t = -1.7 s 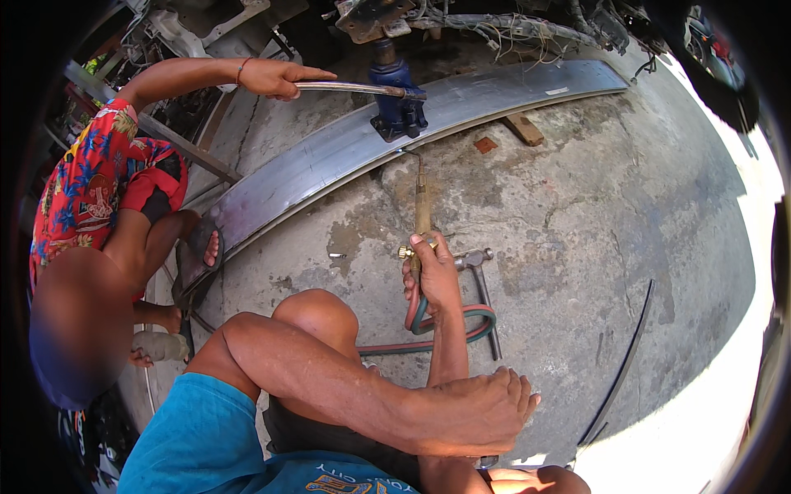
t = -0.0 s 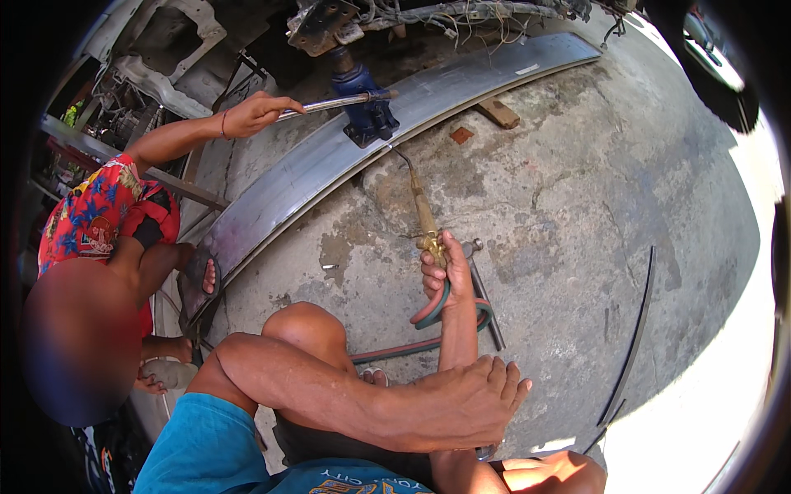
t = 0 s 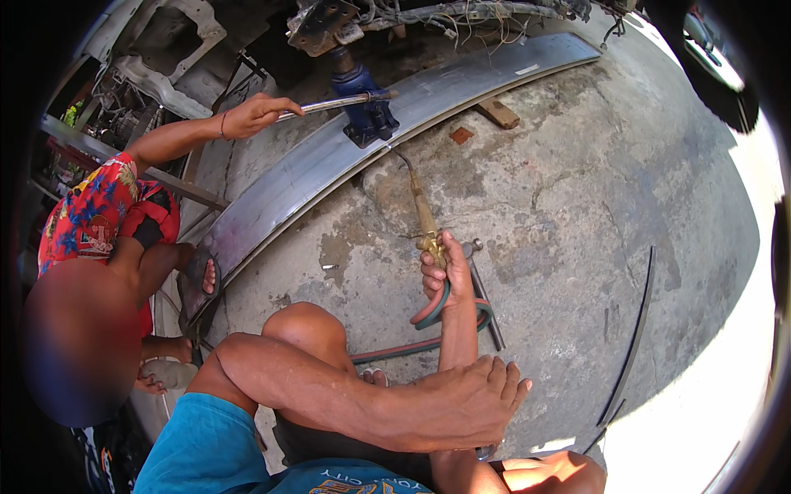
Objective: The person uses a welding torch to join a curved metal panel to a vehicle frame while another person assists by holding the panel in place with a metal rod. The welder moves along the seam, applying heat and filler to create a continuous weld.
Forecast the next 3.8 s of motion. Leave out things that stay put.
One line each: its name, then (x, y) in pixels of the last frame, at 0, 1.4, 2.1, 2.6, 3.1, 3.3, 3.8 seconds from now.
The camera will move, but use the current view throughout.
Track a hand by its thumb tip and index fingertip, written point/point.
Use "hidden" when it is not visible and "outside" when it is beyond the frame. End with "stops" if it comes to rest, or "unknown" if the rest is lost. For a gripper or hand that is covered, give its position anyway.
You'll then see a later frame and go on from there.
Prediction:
brass welding torch with hoses: (426, 220) (455, 191) (452, 192) (450, 187) (440, 188) stops
small black lighter: (486, 452) (467, 435) (472, 437) (454, 201) (424, 188) stops
left hand: (488, 411)/(519, 375) (468, 387)/(498, 357) (474, 387)/(503, 356) (429, 217)/(429, 204) (433, 201)/(426, 213) stops
right hand: (448, 230)/(429, 240) (476, 196)/(458, 205) (473, 198)/(454, 208) (463, 199)/(456, 206) (440, 198)/(435, 205) stops

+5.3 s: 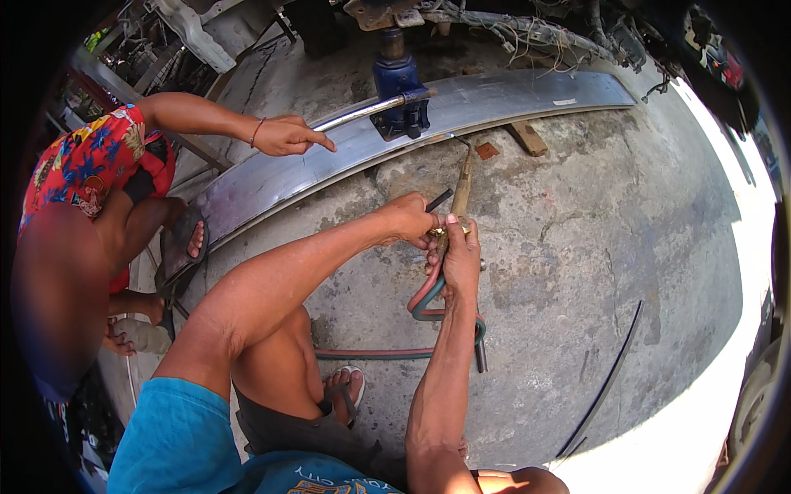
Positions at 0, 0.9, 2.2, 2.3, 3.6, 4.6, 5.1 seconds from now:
small black lighter: (439, 200) (510, 255) (449, 210) (450, 211) (458, 212) (465, 216) (495, 245)
left hand: (446, 219)/(434, 230) (474, 257)/(487, 215) (428, 223)/(417, 218) (429, 223)/(419, 219) (433, 222)/(423, 221) (440, 225)/(429, 222) (463, 240)/(466, 217)
right hand: (453, 215)/(448, 222) (455, 235)/(452, 231) (438, 217)/(439, 224) (438, 217)/(439, 223) (451, 215)/(449, 222) (451, 223)/(444, 226) (443, 239)/(441, 233)

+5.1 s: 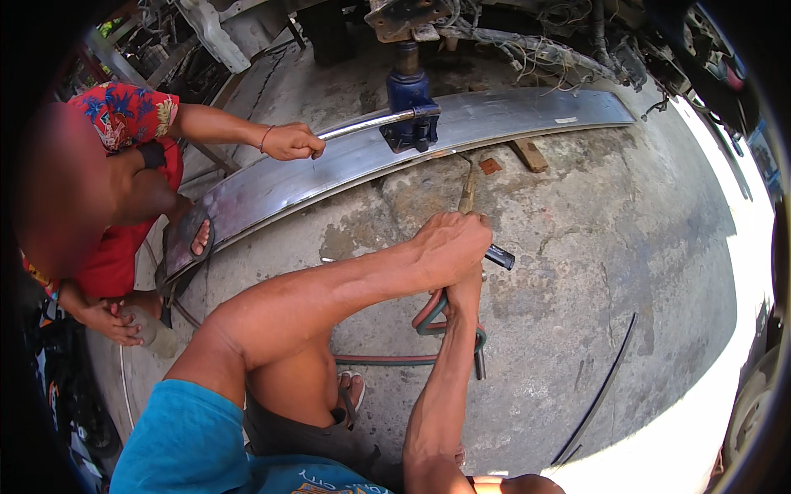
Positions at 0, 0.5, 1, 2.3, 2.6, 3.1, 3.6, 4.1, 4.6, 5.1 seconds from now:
brass welding torch with hoses: (467, 203) (460, 216) (455, 225) (438, 228) (441, 227) (425, 228) (433, 227) (419, 230) (440, 222) (428, 224)
small black lighter: (498, 256) (519, 283) (529, 288) (532, 288) (531, 287) (537, 299) (540, 356) (514, 425) stops
left hand: (468, 250)/(471, 228) (482, 271)/(491, 253) (493, 274)/(495, 266) (489, 277)/(494, 259) (485, 276)/(492, 256) (491, 287)/(483, 274) (504, 333)/(502, 320) (482, 383)/(488, 358) (462, 382)/(477, 358) (461, 375)/(472, 360)
right hand: (448, 249)/(446, 243) (447, 256)/(452, 245) (444, 258)/(452, 244) (425, 254)/(431, 249) (424, 252)/(430, 249) (414, 250)/(421, 251) (427, 245)/(427, 255) (414, 248)/(417, 256) (431, 238)/(434, 246) (411, 242)/(418, 251)

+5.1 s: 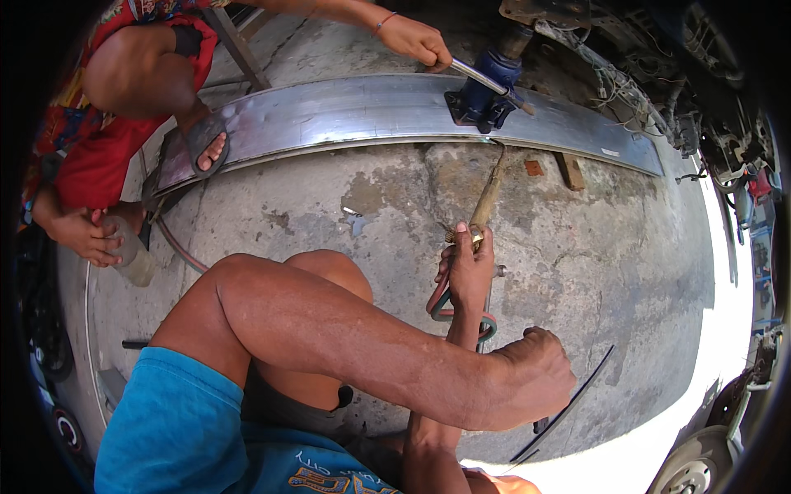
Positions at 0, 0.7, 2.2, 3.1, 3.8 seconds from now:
brass welding torch with hoses: (483, 210) (480, 215) (490, 221) (514, 219) (512, 222)
left hand: (501, 373)/(514, 360) (524, 385)/(535, 368) (508, 387)/(523, 363) (505, 374)/(521, 352) (508, 372)/(523, 354)
right hand: (462, 222)/(463, 232) (485, 234)/(474, 241) (500, 241)/(487, 245) (525, 233)/(509, 236) (521, 235)/(508, 240)

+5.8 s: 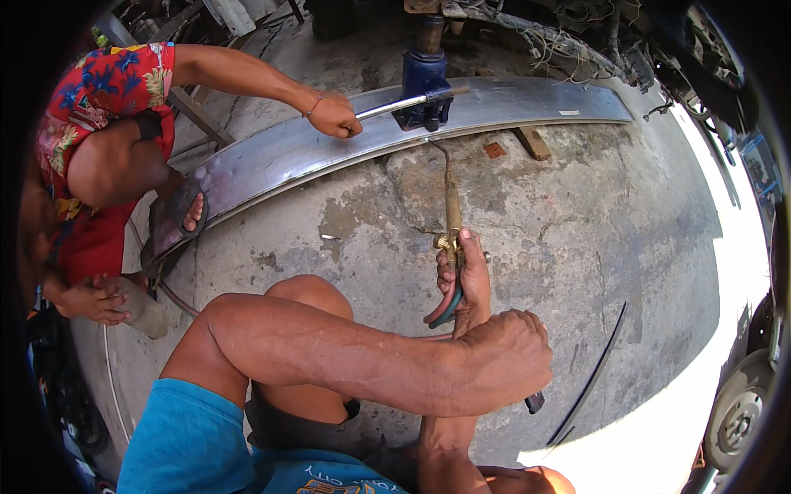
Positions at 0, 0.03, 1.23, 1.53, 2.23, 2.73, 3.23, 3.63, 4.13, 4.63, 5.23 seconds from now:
brass welding torch with hoses: (452, 215) (450, 215) (468, 204) (460, 207) (461, 205) (448, 207) (462, 205) (446, 209) (467, 193) (439, 202) (463, 196)
left hand: (498, 359)/(502, 346) (498, 359)/(501, 346) (499, 357)/(507, 337) (499, 365)/(515, 334) (498, 366)/(522, 330) (499, 368)/(517, 335) (493, 365)/(514, 330) (496, 364)/(523, 331) (495, 361)/(513, 341) (500, 361)/(525, 329) (498, 357)/(524, 326)
right hand: (468, 228)/(460, 236) (467, 228)/(459, 236) (484, 215)/(474, 223) (475, 221)/(465, 228) (476, 219)/(466, 228) (463, 222)/(456, 232) (478, 219)/(468, 228) (463, 224)/(454, 234) (461, 203)/(458, 213) (426, 218)/(428, 224) (449, 207)/(448, 213)

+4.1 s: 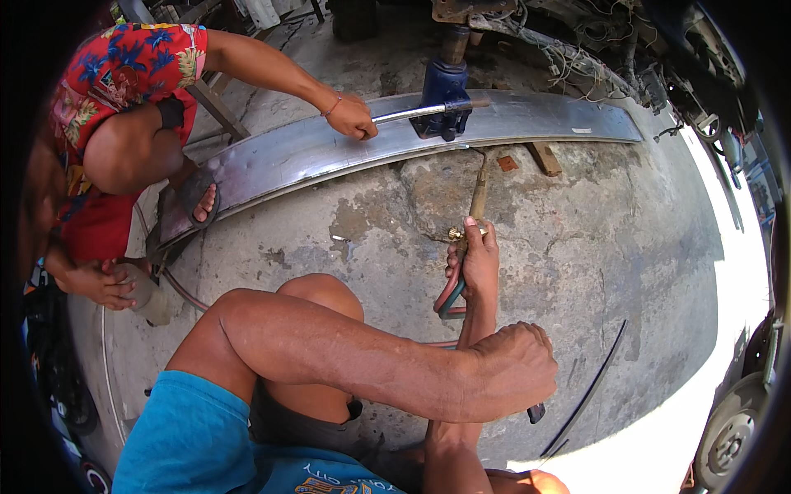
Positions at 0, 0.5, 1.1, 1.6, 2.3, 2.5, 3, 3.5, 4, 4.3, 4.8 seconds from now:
brass welding torch with hoses: (477, 207) (450, 215) (474, 210) (474, 207) (454, 215) (465, 209) (455, 214) (476, 209) (446, 219) (456, 222) (469, 219)
left hand: (498, 372)/(516, 352) (502, 371)/(528, 342) (501, 368)/(527, 339) (504, 366)/(528, 339) (502, 367)/(535, 335) (502, 365)/(523, 340) (502, 367)/(528, 340) stops
right hand: (471, 217)/(468, 226) (437, 229)/(438, 235) (460, 220)/(458, 226) (461, 218)/(459, 224) (440, 228)/(440, 234) (451, 221)/(450, 227) (443, 227)/(442, 234) (461, 221)/(459, 225) (447, 234)/(442, 241) (453, 235)/(446, 243) (468, 232)/(462, 243)

